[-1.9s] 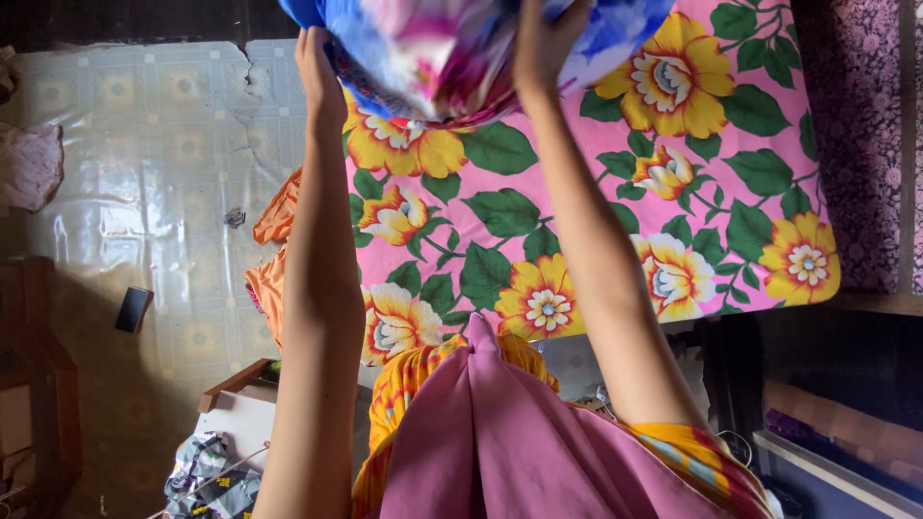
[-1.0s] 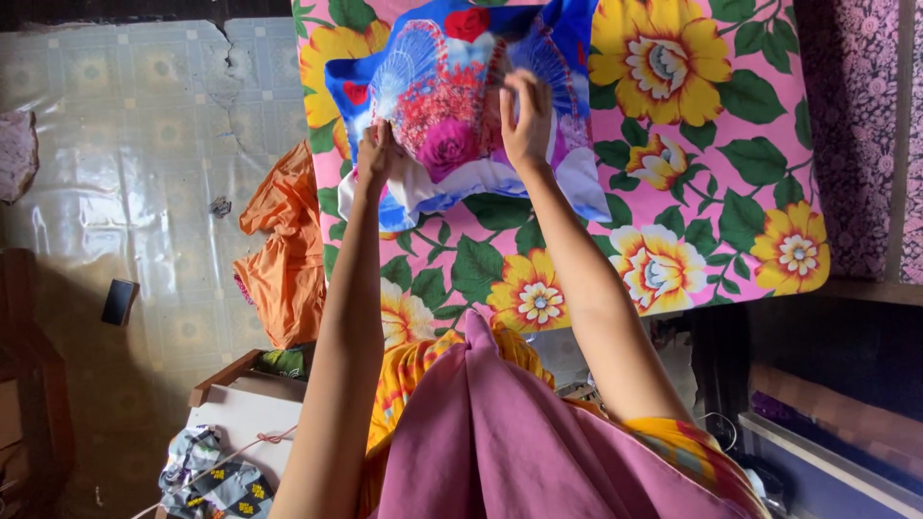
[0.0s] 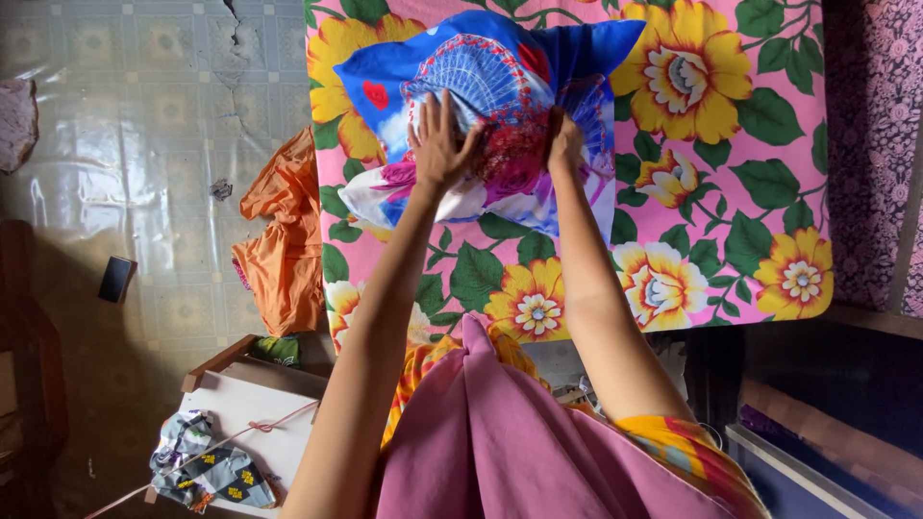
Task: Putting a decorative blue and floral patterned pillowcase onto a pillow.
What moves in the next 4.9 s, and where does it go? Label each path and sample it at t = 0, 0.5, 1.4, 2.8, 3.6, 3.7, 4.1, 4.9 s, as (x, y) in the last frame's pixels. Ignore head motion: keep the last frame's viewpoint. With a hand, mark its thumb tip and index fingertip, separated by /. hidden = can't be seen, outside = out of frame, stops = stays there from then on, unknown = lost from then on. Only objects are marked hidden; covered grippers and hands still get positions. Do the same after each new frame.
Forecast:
pillow in blue floral pillowcase: (483, 123) (486, 131) (462, 143) (482, 146) (459, 151) (457, 147) (443, 159) (448, 187)
left hand: (479, 128)/(442, 89) (527, 146)/(495, 94) (436, 143)/(423, 114) (505, 143)/(497, 113) (455, 158)/(424, 124) (449, 154)/(427, 125) (316, 81)/(281, 65) (496, 199)/(484, 139)
right hand: (561, 113)/(551, 108) (566, 154)/(564, 132) (524, 107)/(536, 95) (538, 109)/(538, 110) (515, 124)/(512, 155) (539, 118)/(529, 117) (490, 75)/(477, 88) (516, 133)/(515, 130)

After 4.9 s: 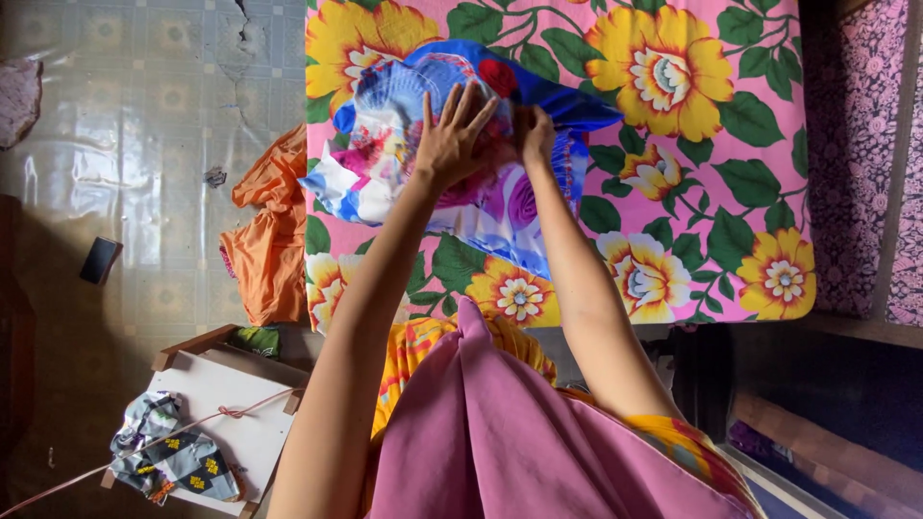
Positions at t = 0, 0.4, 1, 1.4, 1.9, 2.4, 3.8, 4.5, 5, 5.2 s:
pillow in blue floral pillowcase: (454, 151) (436, 133) (447, 153) (452, 143) (448, 147) (459, 163) (481, 150) (522, 136) (522, 122) (526, 139)
left hand: (501, 157)/(492, 97) (376, 90)/(359, 55) (331, 141)/(301, 149) (350, 155)/(361, 165) (371, 149)/(378, 166) (376, 173)/(384, 195) (484, 99)/(480, 66) (517, 132)/(520, 87) (476, 149)/(462, 72) (486, 157)/(467, 101)
right hand: (521, 105)/(521, 105) (473, 92)/(472, 90) (478, 161)/(516, 112) (507, 158)/(506, 161) (475, 153)/(508, 126) (409, 226)/(421, 179) (575, 101)/(585, 84) (581, 127)/(604, 114) (579, 111)/(582, 113) (581, 140)/(586, 150)

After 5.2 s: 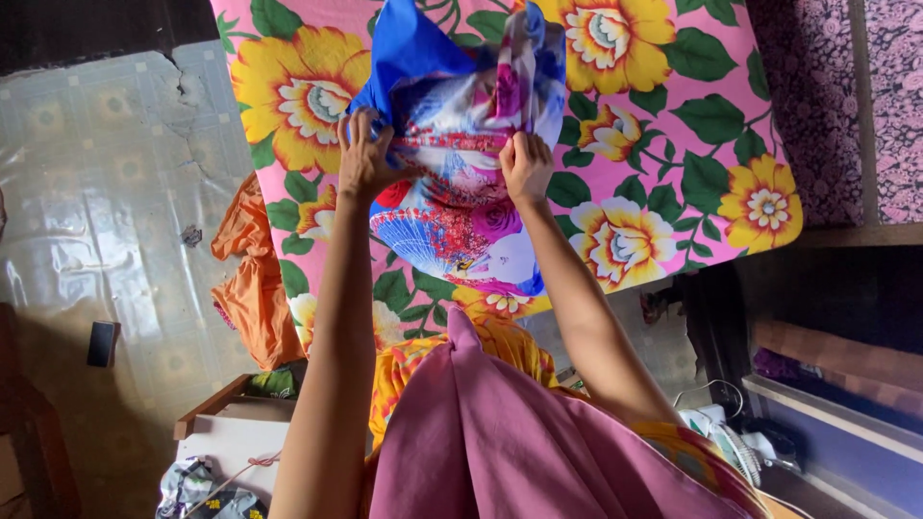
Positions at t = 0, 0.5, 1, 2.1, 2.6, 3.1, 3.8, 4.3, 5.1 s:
pillow in blue floral pillowcase: (456, 147) (452, 164) (452, 161) (447, 90) (451, 128) (436, 138) (424, 147) (385, 138) (408, 140)
left hand: (422, 174)/(387, 124) (410, 187)/(386, 160) (396, 180)/(376, 149) (262, 81)/(274, 80) (392, 105)/(371, 97) (446, 117)/(400, 70) (368, 130)/(370, 90) (275, 137)/(267, 111) (359, 109)/(337, 86)
right hand: (510, 135)/(517, 143) (501, 182)/(505, 184) (586, 91)/(609, 117) (433, 107)/(447, 116) (477, 90)/(487, 83) (476, 93)/(468, 106) (468, 122)/(480, 89) (432, 82)/(499, 44) (473, 55)/(475, 74)

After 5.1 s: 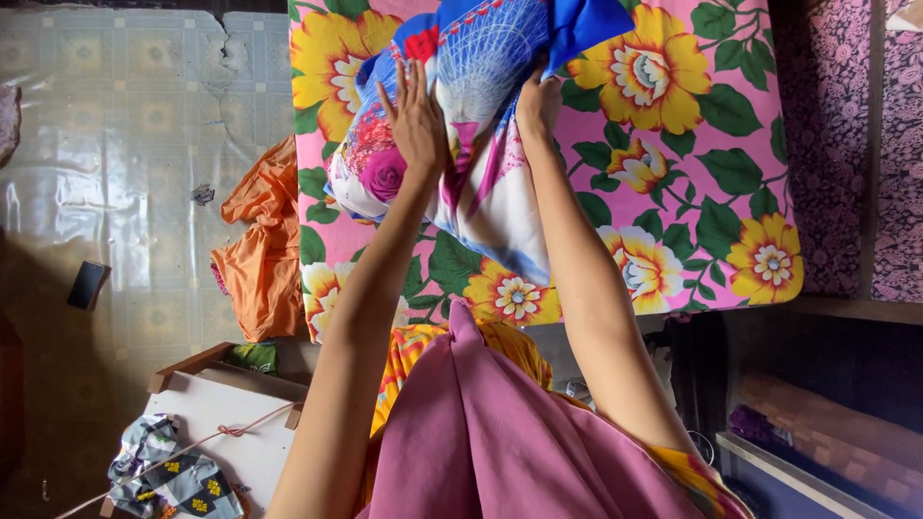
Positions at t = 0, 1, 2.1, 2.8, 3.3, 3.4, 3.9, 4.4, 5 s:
pillow in blue floral pillowcase: (464, 127) (427, 136) (431, 130) (440, 137) (432, 145) (431, 138) (441, 129) (438, 142) (427, 131)
left hand: (432, 85)/(416, 59) (389, 75)/(382, 59) (397, 67)/(384, 62) (383, 88)/(353, 75) (381, 115)/(351, 104) (383, 99)/(358, 76) (411, 120)/(384, 82) (402, 157)/(397, 122) (361, 141)/(336, 142)
right hand: (541, 61)/(536, 80) (526, 78)/(528, 104) (535, 103)/(528, 124) (509, 78)/(533, 63) (468, 94)/(468, 73) (487, 64)/(488, 54) (492, 88)/(494, 95) (498, 139)/(500, 132) (462, 77)/(469, 83)

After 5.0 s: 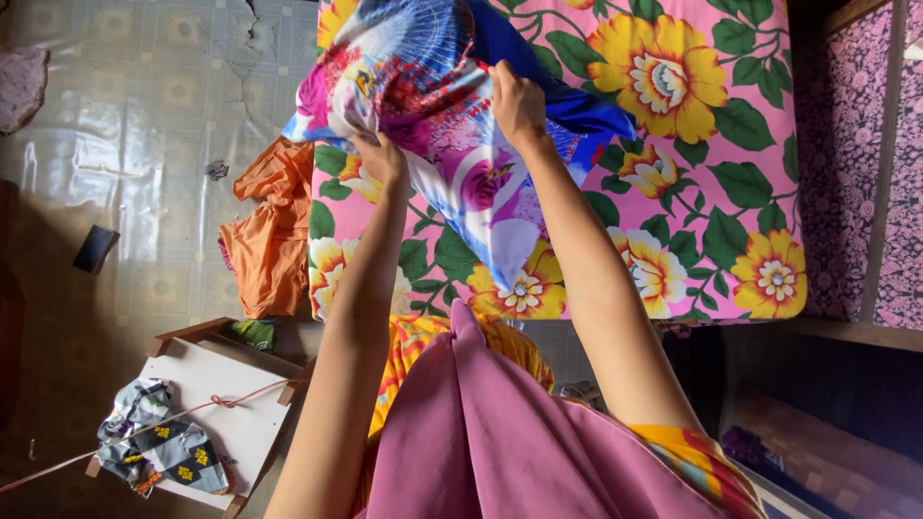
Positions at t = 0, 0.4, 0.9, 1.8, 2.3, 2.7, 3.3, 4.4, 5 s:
pillow in blue floral pillowcase: (450, 123) (402, 146) (394, 152) (428, 159) (432, 181) (432, 155) (431, 168) (430, 168) (435, 195)
left hand: (382, 129)/(357, 127) (375, 79)/(374, 74) (394, 127)/(389, 104) (395, 168)/(392, 161) (399, 206)/(391, 194) (412, 118)/(391, 109) (403, 145)/(405, 126) (397, 160)/(398, 146) (405, 193)/(400, 190)
right hand: (491, 69)/(497, 76) (506, 61)/(511, 82) (460, 106)/(472, 95) (451, 124)/(464, 110) (460, 168)/(467, 166) (462, 142)/(468, 140) (465, 137)/(470, 125) (460, 119)/(471, 128) (451, 187)/(453, 188)

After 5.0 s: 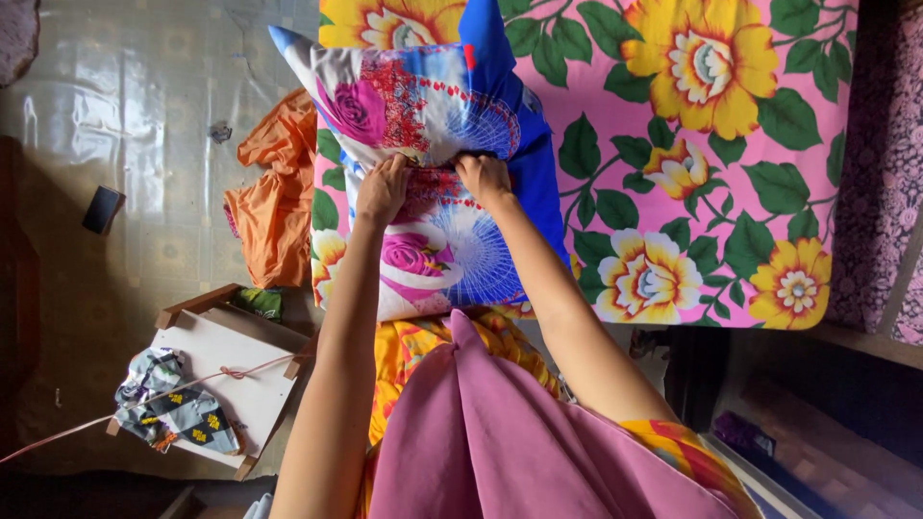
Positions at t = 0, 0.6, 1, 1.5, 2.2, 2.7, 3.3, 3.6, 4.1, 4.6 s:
pillow in blue floral pillowcase: (440, 170) (435, 173) (433, 169) (438, 163) (435, 166) (433, 162) (440, 178) (435, 151) (435, 171) (435, 168)
left hand: (408, 168)/(403, 165) (413, 201)/(411, 185) (401, 154)/(403, 140) (418, 153)/(415, 148) (427, 174)/(409, 146) (417, 149)/(413, 149) (421, 195)/(413, 181) (410, 152)/(410, 133) (413, 163)/(415, 156) (416, 183)/(408, 166)
right hand: (457, 161)/(459, 162) (467, 181)/(472, 173) (487, 148)/(480, 125) (476, 151)/(475, 149) (479, 155)/(481, 148) (460, 149)/(468, 148) (469, 190)/(474, 181) (476, 142)/(476, 134) (462, 160)/(467, 155) (462, 176)/(467, 168)

